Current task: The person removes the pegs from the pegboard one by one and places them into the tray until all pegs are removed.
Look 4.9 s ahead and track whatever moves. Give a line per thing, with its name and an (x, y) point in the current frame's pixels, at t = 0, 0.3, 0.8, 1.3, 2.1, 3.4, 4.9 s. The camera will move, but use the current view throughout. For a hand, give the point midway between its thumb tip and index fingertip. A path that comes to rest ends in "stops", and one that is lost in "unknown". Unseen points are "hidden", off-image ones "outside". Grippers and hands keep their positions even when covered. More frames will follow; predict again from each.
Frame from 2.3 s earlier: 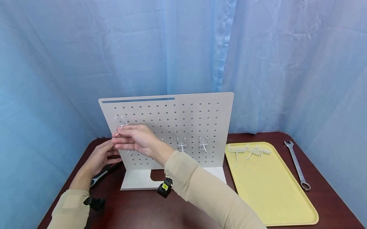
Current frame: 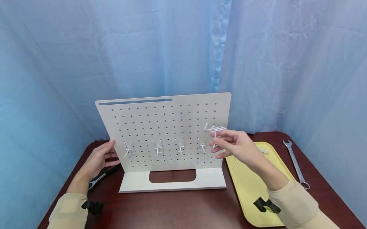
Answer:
white peg hook: (216, 130) (233, 134) (239, 147) (241, 159) (239, 163) (237, 167) (237, 167)
right hand: (215, 138) (233, 143) (241, 154) (242, 165) (242, 166) (246, 157) (204, 150)

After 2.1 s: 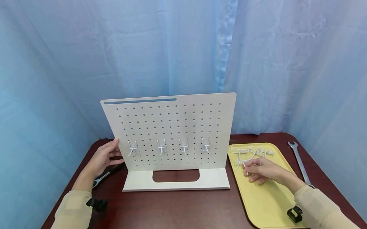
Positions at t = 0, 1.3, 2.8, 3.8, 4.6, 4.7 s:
right hand: (246, 167) (250, 158) (207, 150) stops

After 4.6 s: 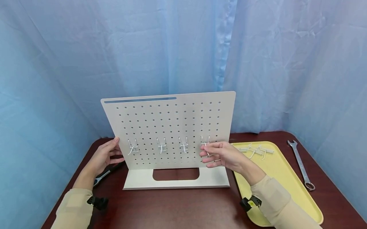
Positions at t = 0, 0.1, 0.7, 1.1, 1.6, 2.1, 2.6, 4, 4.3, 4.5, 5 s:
white peg hook: (205, 143) (206, 143) (224, 146) (239, 146) (253, 147) (261, 154) (262, 159) (257, 161) stops
right hand: (205, 148) (206, 148) (224, 152) (238, 152) (253, 153) (261, 159) (262, 163) (262, 164) (262, 165) (259, 163) (244, 161)

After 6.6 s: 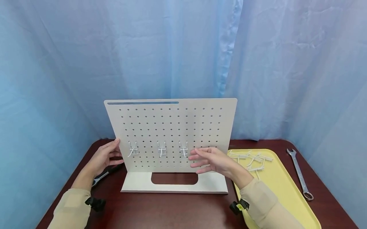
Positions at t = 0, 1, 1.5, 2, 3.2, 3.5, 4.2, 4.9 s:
white peg hook: (183, 149) (183, 149) (182, 149) (183, 149) (225, 148) (241, 151) (275, 164) (273, 171)
right hand: (195, 152) (183, 153) (182, 154) (183, 155) (225, 154) (241, 158) (273, 168) (273, 174)

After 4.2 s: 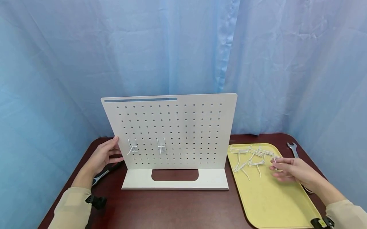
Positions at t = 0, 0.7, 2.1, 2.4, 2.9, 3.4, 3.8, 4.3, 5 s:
white peg hook: (275, 158) (273, 165) hidden hidden (274, 167) stops
right hand: (273, 162) (273, 169) (265, 157) (241, 152) (186, 154) (163, 151) (160, 149) stops

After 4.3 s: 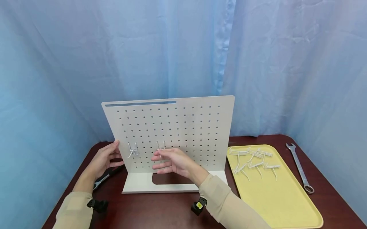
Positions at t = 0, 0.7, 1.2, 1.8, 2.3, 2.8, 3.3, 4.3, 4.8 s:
white peg hook: (161, 148) (161, 149) (161, 149) (162, 150) (167, 152) (181, 150) (210, 149) (251, 173) (250, 178)
right hand: (159, 153) (159, 153) (159, 153) (160, 155) (167, 157) (181, 155) (209, 156) (252, 180) (253, 185)

